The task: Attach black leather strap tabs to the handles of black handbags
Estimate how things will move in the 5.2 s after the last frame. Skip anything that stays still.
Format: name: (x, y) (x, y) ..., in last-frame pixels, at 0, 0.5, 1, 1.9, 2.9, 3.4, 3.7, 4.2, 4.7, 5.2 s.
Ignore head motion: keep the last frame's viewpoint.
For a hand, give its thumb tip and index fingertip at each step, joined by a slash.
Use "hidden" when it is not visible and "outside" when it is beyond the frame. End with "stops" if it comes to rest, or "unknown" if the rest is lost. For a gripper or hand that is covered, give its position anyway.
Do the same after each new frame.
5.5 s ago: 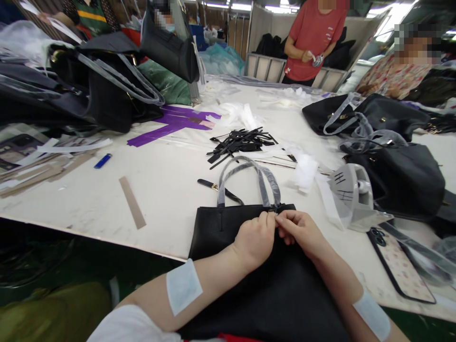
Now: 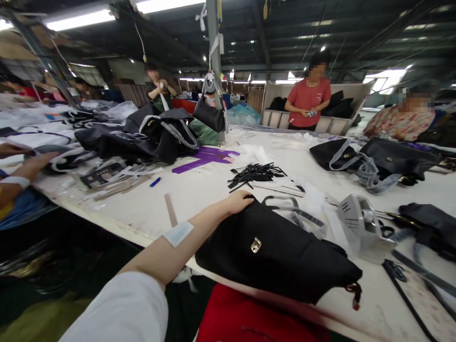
black handbag with wrapped handles: (274, 252) (298, 286) (279, 264) (272, 273) (278, 285) (285, 259) (273, 228) (285, 259) (285, 271) (290, 263)
black leather strap tab: hidden hidden hidden hidden (289, 213) (264, 245) (266, 244) (270, 242) (266, 256) (309, 218)
left hand: (253, 200)/(256, 200) (258, 228)/(259, 226) (266, 212)/(262, 217) unknown

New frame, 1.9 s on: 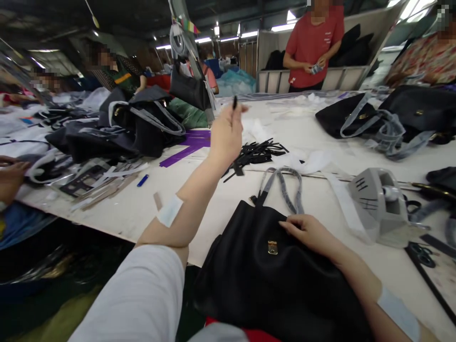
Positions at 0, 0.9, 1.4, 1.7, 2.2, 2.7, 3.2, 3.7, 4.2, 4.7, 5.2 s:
black handbag with wrapped handles: (274, 276) (282, 280) (289, 258) (273, 222) (288, 258) (289, 271) (294, 267) (292, 266) (295, 271) (298, 269) (292, 279)
black leather strap tab: hidden (292, 202) (264, 242) (266, 241) (270, 240) (266, 255) (317, 210) (314, 210) (316, 209) (283, 242) (282, 218)
right hand: (281, 221)/(292, 235) (299, 218)/(309, 226) (314, 204)/(307, 207) (313, 204)/(303, 212) (314, 214)/(306, 219) (316, 217)/(304, 215) (332, 207)/(322, 204) (322, 207)/(319, 204) (322, 207)/(319, 214) (326, 211)/(322, 213) (327, 211)/(327, 216)

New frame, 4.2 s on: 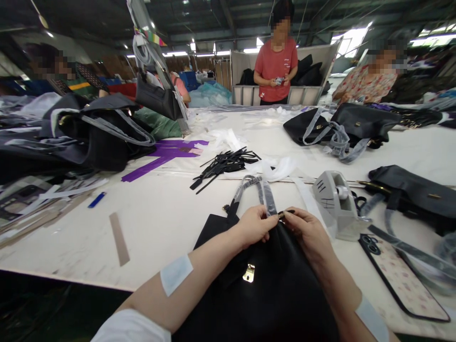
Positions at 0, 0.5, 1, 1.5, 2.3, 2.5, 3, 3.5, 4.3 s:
black handbag with wrapped handles: (264, 285) (263, 283) (258, 296) (257, 289) (269, 278) (267, 274) (269, 266) (264, 260) (269, 278)
black leather strap tab: (281, 216) (250, 255) (248, 229) (259, 182) (294, 205) (296, 206) (295, 206) (292, 209) (289, 216)
left hand: (283, 217)/(277, 222) (263, 226)/(273, 215) (255, 243)/(258, 221) (273, 189)/(279, 185) (295, 207)/(298, 205) (294, 209)/(299, 202) (284, 213)/(294, 198) (295, 220)/(293, 202) (286, 211)/(287, 210)
right hand: (285, 214)/(284, 220) (288, 217)/(285, 219) (289, 216)/(290, 222) (290, 212)/(289, 216) (307, 206)/(298, 204) (308, 207)/(296, 205) (296, 210)/(291, 206) (297, 210)/(294, 211) (292, 218)/(291, 222)

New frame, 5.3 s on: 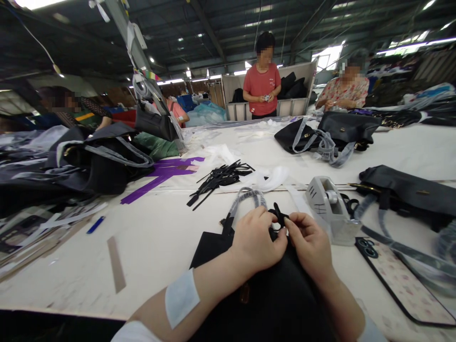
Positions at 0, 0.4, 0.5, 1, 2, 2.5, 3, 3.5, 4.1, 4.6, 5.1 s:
black handbag with wrapped handles: (264, 296) (263, 294) (263, 293) (259, 294) (255, 293) (263, 288) (247, 243) (242, 246) (246, 310) (246, 313) (244, 310)
black leather strap tab: (279, 218) (281, 217) (283, 216) (280, 222) (315, 241) (333, 250) (343, 256) (325, 234) (311, 216) (266, 285) (263, 273)
left hand: (283, 229)/(279, 224) (274, 225)/(274, 222) (271, 223)/(273, 219) (270, 219)/(273, 216) (290, 245)/(291, 241) (292, 240)/(297, 240) (291, 236)/(300, 237) (283, 237)/(289, 235) (272, 224)/(271, 222) (277, 239)/(277, 248) (273, 240)/(274, 250)
right hand: (286, 221)/(287, 221) (289, 218)/(291, 221) (294, 216)/(295, 222) (288, 226)/(289, 227) (327, 235)/(330, 255) (356, 245)/(356, 274) (351, 258)/(318, 265) unknown

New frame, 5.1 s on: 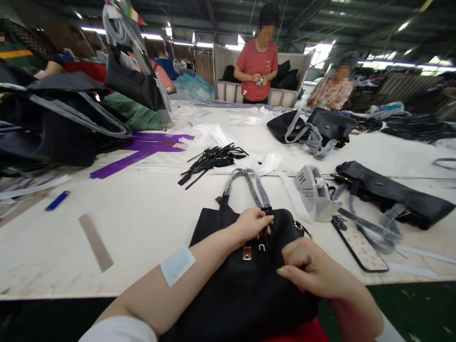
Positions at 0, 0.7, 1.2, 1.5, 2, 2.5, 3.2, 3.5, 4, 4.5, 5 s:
black handbag with wrapped handles: (249, 274) (253, 269) (254, 262) (257, 257) (251, 247) (253, 261) (250, 271) (254, 267) (256, 269) (255, 270) (260, 268)
black leather strap tab: (262, 244) (256, 241) (260, 243) (258, 242) hidden hidden hidden (283, 206) (281, 209) (286, 214) (307, 205)
translucent white strip: (292, 194) (292, 194) (289, 185) (291, 179) (264, 228) (256, 219) (254, 238) (234, 256) (252, 268) stops
left hand: (273, 216)/(272, 225) (267, 214)/(272, 216) (272, 217)/(272, 221) (268, 214)/(268, 219) (254, 196)/(256, 195) (246, 187)/(243, 193) (268, 216)/(265, 214) (259, 214)/(256, 222) (274, 245)/(259, 246) stops
right hand: (276, 270)/(302, 294) (272, 252)/(287, 277) (292, 191)/(293, 191) (298, 186)/(297, 189) (258, 210)/(260, 208) (264, 204)/(265, 220) (260, 222)/(266, 229) (277, 200)/(273, 203) (278, 198)/(274, 196) (275, 204)/(277, 206) (306, 195)/(287, 199)

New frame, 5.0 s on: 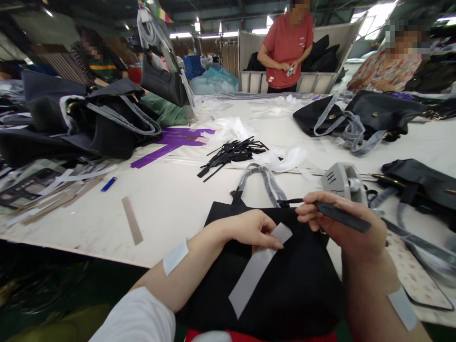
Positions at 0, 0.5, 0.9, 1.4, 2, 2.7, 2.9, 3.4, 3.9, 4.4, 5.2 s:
black handbag with wrapped handles: (267, 272) (267, 272) (265, 272) (264, 274) (264, 274) (263, 273) (263, 274) (265, 274) (265, 274) (265, 275) (257, 238)
black leather strap tab: (331, 212) (319, 200) (308, 215) (296, 227) (293, 224) (282, 212) (280, 212) (284, 213) (281, 213) hidden hidden
translucent white strip: (256, 268) (262, 266) (258, 267) (254, 252) (251, 251) (245, 249) (246, 250) (245, 260) (251, 259) (250, 246) (280, 218)
left hand: (285, 252)/(273, 249) (284, 241)/(276, 241) (284, 248)/(276, 246) (288, 247)/(270, 245) (286, 242)/(272, 243) (281, 226)/(274, 234) (282, 224)/(277, 236) (282, 221)/(269, 236) (284, 220)/(274, 234) (283, 208)/(272, 224) (276, 213)/(275, 223)
right hand: (331, 200)/(306, 202) (318, 205)/(301, 207) (304, 208)/(316, 226) (291, 224)/(307, 235) (292, 224)/(295, 229) (286, 217)/(288, 221) (282, 220)/(284, 224) (287, 209)/(284, 209) (283, 214)/(285, 211) (283, 216)/(286, 213) (285, 211)/(278, 212)

